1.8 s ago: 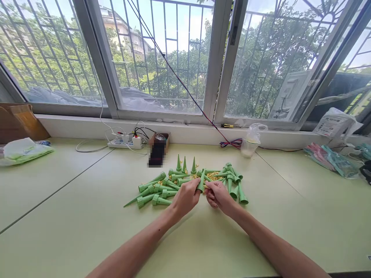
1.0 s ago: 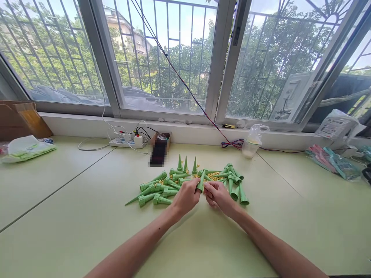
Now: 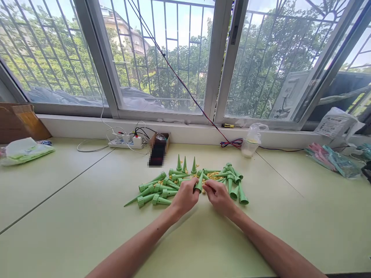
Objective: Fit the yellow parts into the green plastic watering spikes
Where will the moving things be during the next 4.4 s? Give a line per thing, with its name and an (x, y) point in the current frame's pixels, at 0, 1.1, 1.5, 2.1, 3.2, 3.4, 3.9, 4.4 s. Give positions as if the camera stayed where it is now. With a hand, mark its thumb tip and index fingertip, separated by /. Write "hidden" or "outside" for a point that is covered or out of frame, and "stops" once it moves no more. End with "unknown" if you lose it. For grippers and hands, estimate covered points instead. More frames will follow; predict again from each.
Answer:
left hand: (195, 189)/(199, 191) (197, 190)/(201, 193) (196, 190)/(200, 193) (196, 190)/(199, 193) (196, 190)/(200, 193) (197, 190)/(201, 193) (199, 189)/(204, 190) (202, 187)/(208, 184)

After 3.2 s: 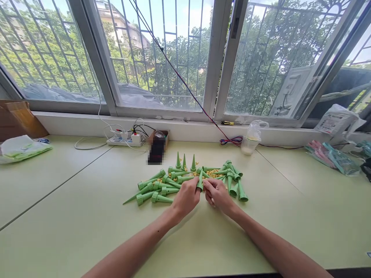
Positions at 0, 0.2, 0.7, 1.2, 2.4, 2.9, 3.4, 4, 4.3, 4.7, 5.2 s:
left hand: (196, 188)/(199, 191) (196, 188)/(200, 190) (198, 186)/(203, 188) (201, 185)/(207, 181) (205, 187)/(212, 178) (204, 187)/(209, 175) (208, 186)/(211, 180) (203, 189)/(209, 175) (199, 191)/(209, 175) (205, 188)/(207, 175) (203, 188)/(208, 175)
right hand: (203, 180)/(207, 192) (203, 180)/(207, 192) (204, 179)/(207, 191) (205, 179)/(210, 190) (206, 178)/(214, 187) (206, 177)/(211, 188) stops

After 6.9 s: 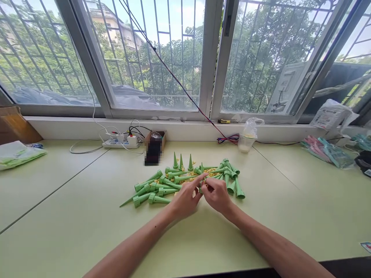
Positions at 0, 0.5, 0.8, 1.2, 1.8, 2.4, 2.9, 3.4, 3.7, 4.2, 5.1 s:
left hand: (198, 193)/(207, 173) (200, 191)/(207, 174) (200, 190)/(207, 172) (202, 183)/(203, 172) (197, 186)/(201, 177) (198, 188)/(203, 181) (197, 188)/(203, 180) (194, 185)/(201, 176) (195, 182)/(199, 173) (197, 183)/(200, 174) (202, 179)/(207, 181)
right hand: (204, 184)/(212, 192) (204, 184)/(211, 193) (203, 183)/(211, 192) (207, 173)/(213, 186) (203, 175)/(210, 189) (203, 176)/(210, 191) (202, 177)/(209, 191) (203, 176)/(208, 190) (210, 172)/(208, 189) (213, 169)/(207, 177) (209, 171)/(207, 172)

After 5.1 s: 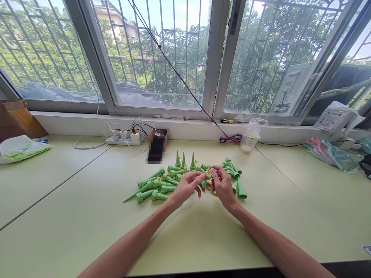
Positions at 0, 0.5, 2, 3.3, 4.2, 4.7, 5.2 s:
green plastic watering spike: (203, 182) (207, 182) (193, 167) (194, 167) (191, 166) (190, 166) (196, 171)
left hand: (205, 177)/(209, 179) (211, 189)/(208, 180) (199, 173)/(195, 170) (200, 174)/(198, 172) (198, 171)/(193, 170) (195, 167)/(193, 171) (199, 174)/(197, 181)
right hand: (212, 169)/(210, 170) (210, 171)/(212, 164) (199, 192)/(192, 188) (199, 192)/(191, 193) (201, 189)/(200, 191) (200, 187)/(198, 189) (201, 181)/(204, 189)

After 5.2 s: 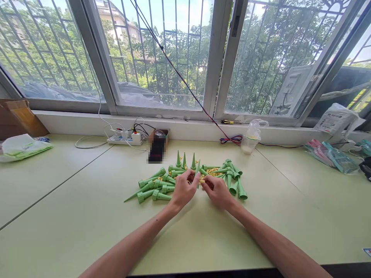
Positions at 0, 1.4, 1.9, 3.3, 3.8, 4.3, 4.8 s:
green plastic watering spike: (197, 171) (196, 184) (197, 184) (197, 182) (199, 183) (199, 178) (194, 173)
small yellow valve part: (202, 181) (208, 171) (205, 176) (211, 172) (209, 170) stops
left hand: (200, 174)/(197, 181) (202, 181)/(201, 174) (205, 179)/(207, 179) (203, 180)/(201, 179) (204, 186)/(200, 190) (202, 181)/(202, 184) (199, 172)/(196, 175)
right hand: (202, 182)/(204, 189) (210, 171)/(210, 173) (207, 177)/(206, 177) (213, 172)/(211, 176) (212, 172)/(210, 173) (211, 172)/(210, 172) (209, 174)/(208, 174)

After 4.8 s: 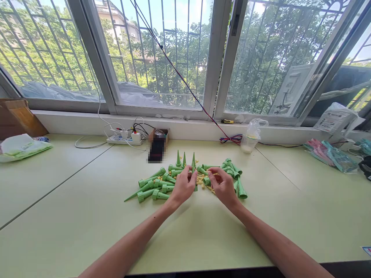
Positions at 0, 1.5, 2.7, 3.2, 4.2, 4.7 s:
small yellow valve part: (208, 172) (201, 179) stops
left hand: (199, 171)/(196, 175) (202, 173)/(200, 168) (203, 175)/(201, 173) stops
right hand: (209, 173)/(208, 173) (202, 180)/(200, 180) (202, 179)/(201, 182) stops

